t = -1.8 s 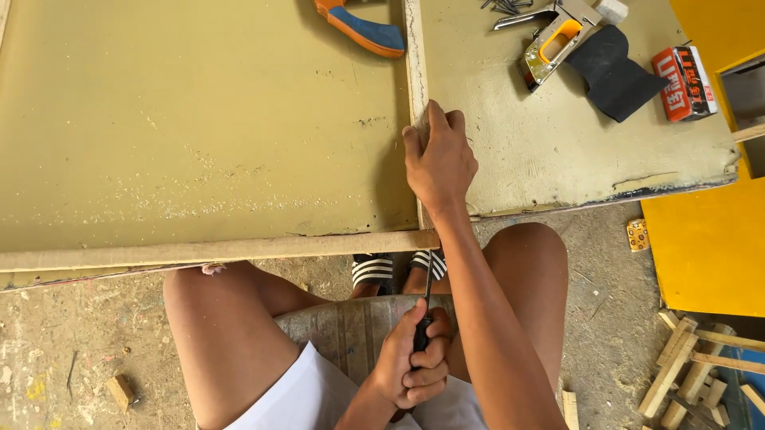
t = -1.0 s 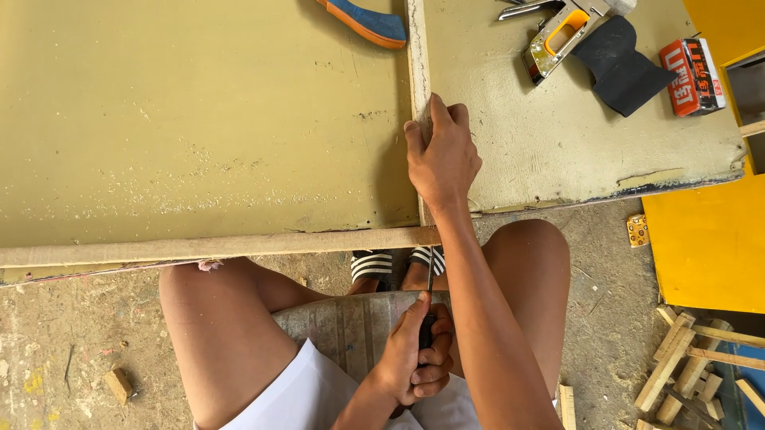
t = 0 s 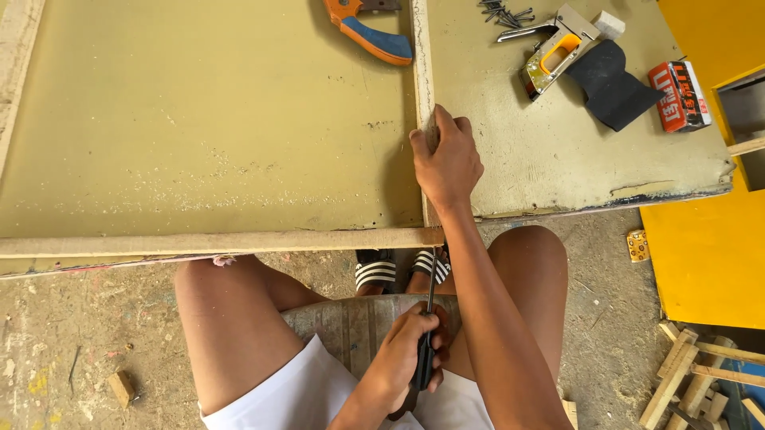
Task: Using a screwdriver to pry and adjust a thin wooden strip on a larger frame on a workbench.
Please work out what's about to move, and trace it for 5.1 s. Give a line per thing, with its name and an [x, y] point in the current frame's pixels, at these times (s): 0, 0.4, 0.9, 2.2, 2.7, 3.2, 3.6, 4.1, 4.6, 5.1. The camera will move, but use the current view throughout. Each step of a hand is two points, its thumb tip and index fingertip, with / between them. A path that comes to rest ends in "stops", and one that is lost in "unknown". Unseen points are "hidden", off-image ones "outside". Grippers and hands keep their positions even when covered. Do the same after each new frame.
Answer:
black-handled screwdriver: [428, 322] [428, 318] [430, 312] [434, 313] [434, 314] [436, 309] [431, 318] [397, 320] [435, 314] [434, 317]
left hand: [435, 315]/[440, 326] [417, 306]/[446, 301] [426, 292]/[429, 337] [427, 290]/[435, 339] [428, 290]/[428, 338] [431, 290]/[425, 336] [428, 296]/[437, 348] [401, 313]/[409, 332] [434, 321]/[433, 336] [439, 320]/[423, 339]
right hand: [417, 132]/[430, 120] [417, 132]/[434, 111] [418, 132]/[431, 119] [418, 133]/[433, 113] [417, 133]/[435, 110] [419, 133]/[431, 117] [417, 137]/[434, 115] [407, 335]/[403, 319] [438, 333]/[435, 316] [440, 332]/[432, 319]

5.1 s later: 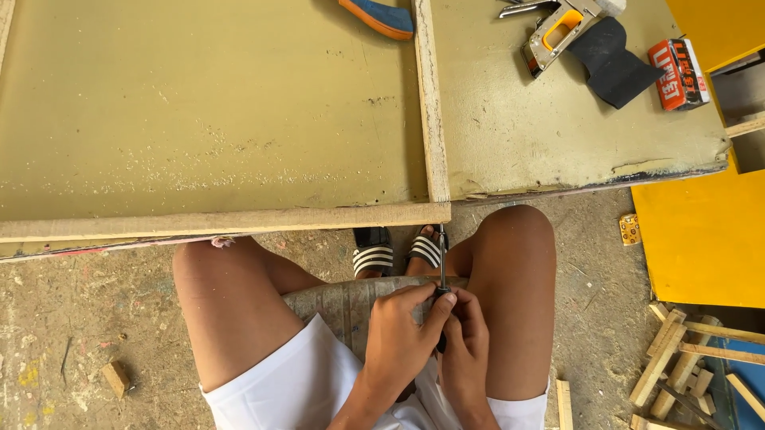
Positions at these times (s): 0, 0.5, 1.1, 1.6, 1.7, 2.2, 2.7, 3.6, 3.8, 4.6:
left hand: [448, 296]/[432, 316] [460, 285]/[431, 302] [436, 190]/[422, 206] [433, 188]/[422, 210] [433, 188]/[422, 211] [432, 188]/[422, 212] [433, 188]/[422, 206] [445, 218]/[425, 204] [439, 221]/[426, 199] [427, 212]/[427, 199]
right hand: [448, 310]/[439, 298] [446, 305]/[427, 321] [447, 281]/[436, 294] [443, 258]/[436, 297] [444, 255]/[442, 294] [446, 260]/[449, 298] [443, 260]/[439, 279] [448, 296]/[435, 306] [448, 299]/[441, 331] [460, 275]/[449, 317]

